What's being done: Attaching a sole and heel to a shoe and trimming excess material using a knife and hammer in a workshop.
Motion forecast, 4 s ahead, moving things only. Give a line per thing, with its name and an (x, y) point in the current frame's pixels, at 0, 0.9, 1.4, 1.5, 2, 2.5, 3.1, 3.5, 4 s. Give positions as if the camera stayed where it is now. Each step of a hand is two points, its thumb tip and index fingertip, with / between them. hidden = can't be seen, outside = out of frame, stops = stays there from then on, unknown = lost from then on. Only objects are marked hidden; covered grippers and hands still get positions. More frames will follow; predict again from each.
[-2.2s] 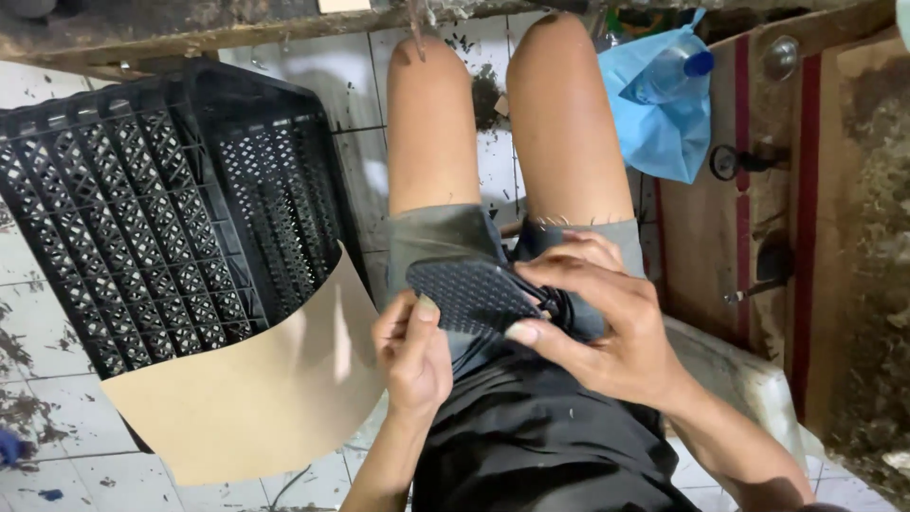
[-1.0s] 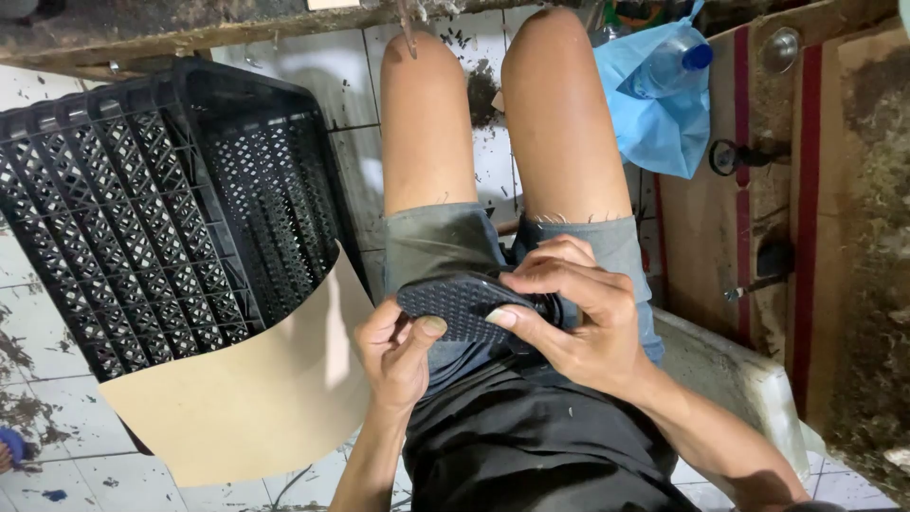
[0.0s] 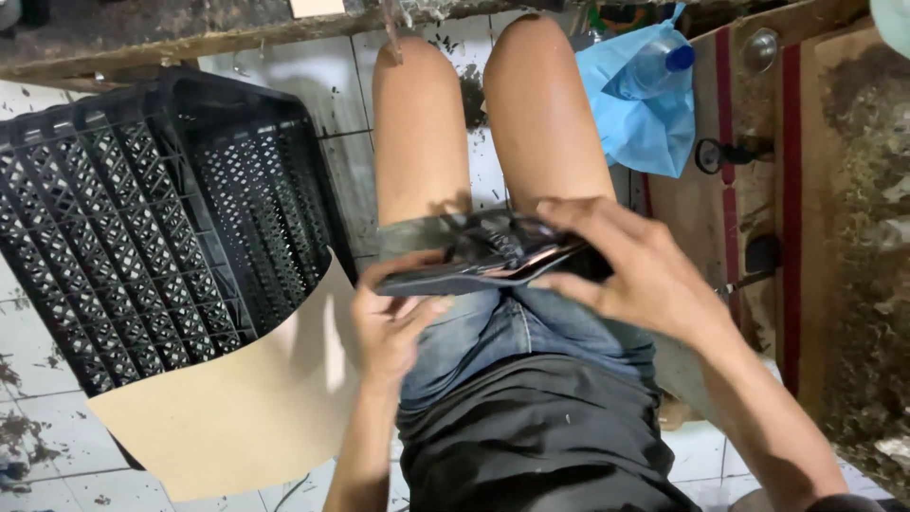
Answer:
black heeled sandal: (491, 263) (483, 250) (488, 245) (489, 242) (491, 238) (521, 238) (525, 233) (529, 239) (543, 247)
left hand: (449, 303)/(422, 262) (488, 280)/(474, 244) (496, 272)/(477, 247) (494, 265)/(479, 251) (495, 263)/(484, 257) (515, 251)/(512, 229) (512, 248)/(528, 239) (515, 255)/(523, 249) (541, 259)/(536, 243)
right hand: (542, 290)/(543, 216) (508, 260)/(509, 260) (504, 260)/(508, 258) (504, 255)/(509, 255) (513, 251)/(522, 257) (535, 250)/(535, 255) (536, 249)/(537, 260) (535, 254)/(544, 231) (563, 286)/(574, 230)

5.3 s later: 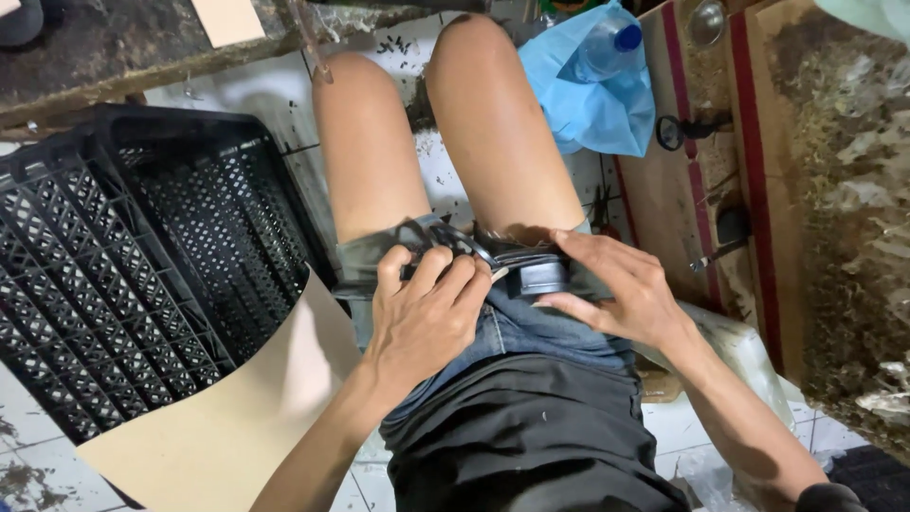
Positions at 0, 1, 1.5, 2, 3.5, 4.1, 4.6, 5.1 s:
black heeled sandal: (495, 260) (486, 260) (483, 264) (483, 261) (557, 172) (602, 187) (611, 186) (654, 199)
left hand: (473, 273)/(478, 273) (468, 277)/(482, 272) (470, 283)/(482, 274) (474, 280)/(483, 277) (551, 386)/(464, 294) (569, 377)/(483, 321) (557, 373)/(496, 324) (600, 418)/(508, 312)
right hand: (542, 295)/(551, 239) (525, 293)/(521, 257) (520, 295)/(510, 259) (522, 297)/(513, 258) (585, 297)/(568, 236) (600, 323)/(553, 247) (606, 324)/(569, 253) (625, 340)/(589, 277)

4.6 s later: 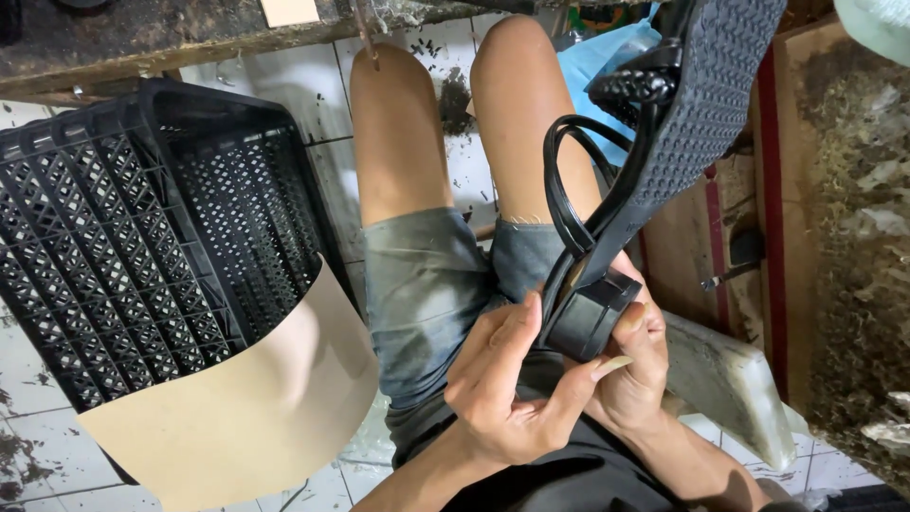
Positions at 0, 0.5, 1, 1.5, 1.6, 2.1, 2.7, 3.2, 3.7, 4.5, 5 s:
black heeled sandal: (651, 178) (695, 190) (716, 206) (692, 183) (683, 180) (620, 172) (521, 206) (532, 220) (494, 242) (493, 276) (496, 281)
left hand: (586, 354)/(531, 300) (632, 393)/(547, 287) (634, 381)/(574, 304) (615, 362)/(555, 292) (614, 355)/(548, 289) (577, 321)/(534, 285) (510, 290)/(490, 322) (515, 294)/(478, 278) (514, 299)/(493, 306) (514, 321)/(490, 332) (522, 338)/(512, 318)
right hand: (635, 311)/(598, 247) (652, 329)/(616, 270) (646, 344)/(607, 305) (632, 331)/(591, 273) (626, 332)/(608, 268) (581, 319)/(593, 267) (591, 310)/(569, 289) (559, 291)/(558, 306) (533, 305)/(547, 306) (518, 329)/(549, 311) (518, 316)/(548, 319)

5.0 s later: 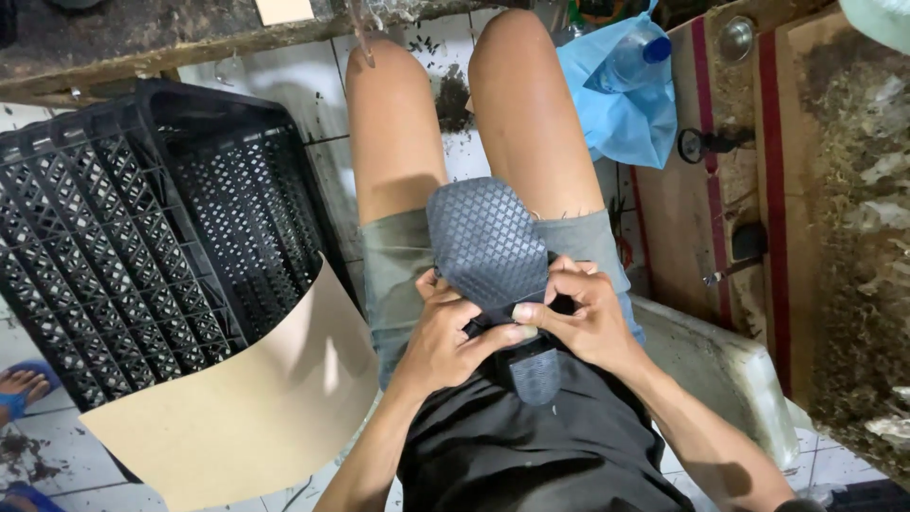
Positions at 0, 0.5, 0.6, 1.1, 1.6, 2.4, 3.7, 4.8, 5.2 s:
black heeled sandal: (498, 277) (504, 286) (516, 289) (486, 286) (486, 290) (533, 303) (528, 303) (505, 271) (490, 261)
left hand: (524, 334)/(514, 314) (525, 322)/(517, 311) (531, 332)/(517, 312) (465, 317)/(468, 306) (468, 322)/(473, 314) (514, 322)/(508, 321) (510, 267)/(482, 296) (502, 285)/(498, 289) (489, 284)/(487, 284)
right hand: (521, 312)/(551, 315) (544, 301)/(569, 277) (535, 305)/(563, 283) (509, 319)/(540, 306) (523, 307)/(544, 319) (538, 318)/(576, 271) (534, 244)/(540, 252) (547, 257)/(566, 195) (531, 299)/(548, 282)

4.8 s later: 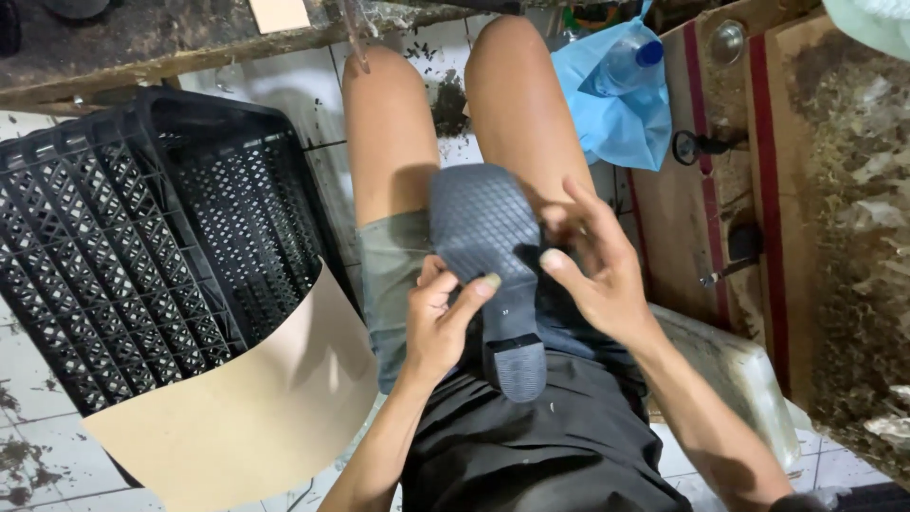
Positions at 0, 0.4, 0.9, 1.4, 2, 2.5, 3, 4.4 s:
black heeled sandal: (498, 270) (482, 261) (497, 272) (472, 259) (464, 243) (481, 239) (490, 242) (489, 223)
cobbler's hammer with black handle: (355, 28) (355, 28) (355, 28) (355, 28) (551, 70) (596, 175) (620, 189) (623, 195)
left hand: (494, 284)/(491, 288) (481, 283)/(480, 284) (415, 280)/(419, 251) (462, 237)/(446, 157) (460, 235)/(440, 156) (491, 246)/(470, 161) (487, 240)/(466, 170) (508, 253)/(475, 161)
right hand: (538, 256)/(556, 194) (523, 297)/(541, 281) (527, 300)/(506, 291) (449, 51)/(467, 21) (523, 95)/(538, 109) (543, 219)/(541, 185) (576, 213)/(576, 190) (582, 214)/(579, 192)

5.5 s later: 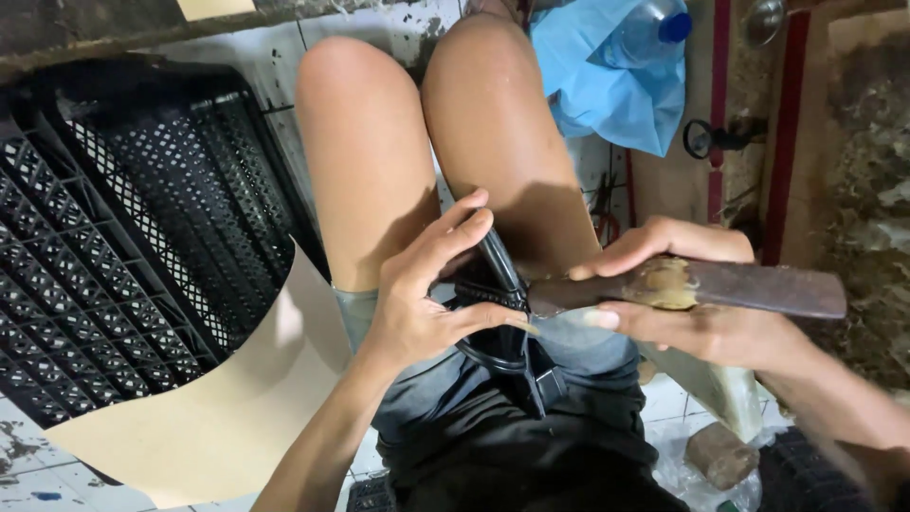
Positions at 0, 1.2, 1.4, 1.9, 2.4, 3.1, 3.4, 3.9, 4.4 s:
cobbler's hammer with black handle: (668, 286) (652, 303) (674, 319) (666, 283) (657, 264) (652, 254) (679, 279) (658, 269) (625, 256)
left hand: (520, 325)/(485, 218) (514, 326)/(486, 211) (517, 345)/(478, 237) (520, 294)/(497, 258) (504, 300)/(500, 278) (500, 255)/(435, 187) (506, 318)/(471, 223) (500, 329)/(463, 242) (498, 323)/(473, 245)
right hand: (593, 323)/(597, 278) (586, 331)/(596, 301) (608, 337)/(615, 304) (618, 283)/(625, 265) (603, 286)/(604, 256) (603, 268)/(608, 250) (624, 294)/(626, 267) (607, 300)/(604, 269) (576, 305)/(569, 283)

